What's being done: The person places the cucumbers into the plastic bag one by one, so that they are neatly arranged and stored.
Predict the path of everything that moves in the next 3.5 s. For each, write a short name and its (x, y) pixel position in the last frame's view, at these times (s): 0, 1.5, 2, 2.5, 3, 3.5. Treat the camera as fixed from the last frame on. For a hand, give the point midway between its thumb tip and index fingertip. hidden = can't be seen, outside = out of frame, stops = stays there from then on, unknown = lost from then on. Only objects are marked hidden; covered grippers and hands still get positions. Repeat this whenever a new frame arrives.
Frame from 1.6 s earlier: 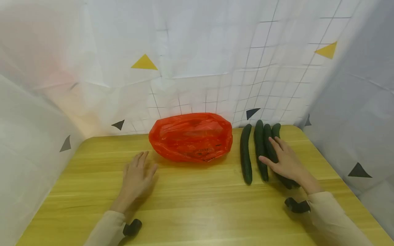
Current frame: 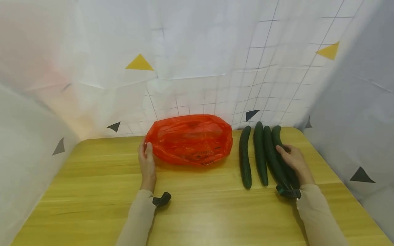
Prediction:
dark green cucumber: (284, 156) hidden hidden hidden (293, 123) (281, 121)

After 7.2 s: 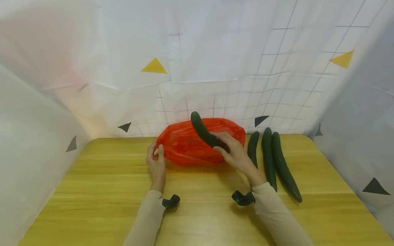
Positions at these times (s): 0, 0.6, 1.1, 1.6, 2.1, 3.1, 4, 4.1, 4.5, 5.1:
dark green cucumber: (207, 137) (202, 142) (201, 149) (201, 152) (201, 155) (201, 157) (202, 154) (204, 152) (201, 155) (204, 152)
left hand: (164, 143) (165, 143) (167, 143) (168, 144) (164, 144) (165, 144) (163, 144) (163, 143) (161, 141) (208, 168)
right hand: (216, 142) (210, 145) (207, 149) (206, 152) (205, 154) (205, 157) (208, 153) stops

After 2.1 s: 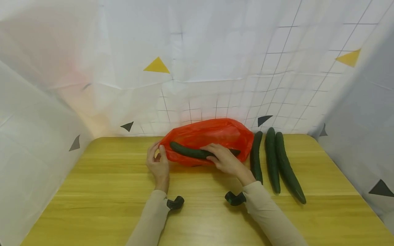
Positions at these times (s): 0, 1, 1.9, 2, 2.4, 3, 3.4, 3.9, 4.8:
red plastic bag: (207, 142) (206, 142) (206, 142) (207, 142) (204, 144) (206, 146) (204, 144) (203, 147) (204, 149)
left hand: (166, 144) (167, 144) (165, 143) (165, 143) (163, 140) (210, 168) (214, 169) (211, 169) (161, 142)

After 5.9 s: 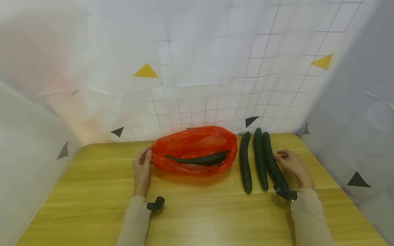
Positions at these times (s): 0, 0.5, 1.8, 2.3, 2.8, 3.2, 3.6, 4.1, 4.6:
dark green cucumber: (273, 166) (275, 167) (277, 161) (279, 153) (282, 137) (282, 128) (280, 125) (270, 120) (248, 118)
right hand: (279, 153) (274, 153) (282, 149) (288, 143) (289, 135) (288, 128) (286, 125) (270, 124) (247, 128)

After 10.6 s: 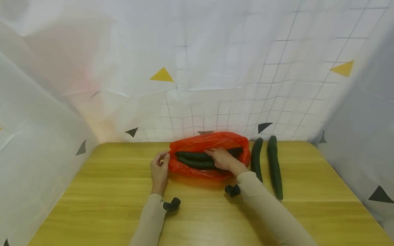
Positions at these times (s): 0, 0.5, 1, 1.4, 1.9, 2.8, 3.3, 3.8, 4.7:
right hand: (212, 155) (212, 155) (215, 155) (222, 155) (235, 152) (260, 146) (275, 147) (280, 154) (277, 158)

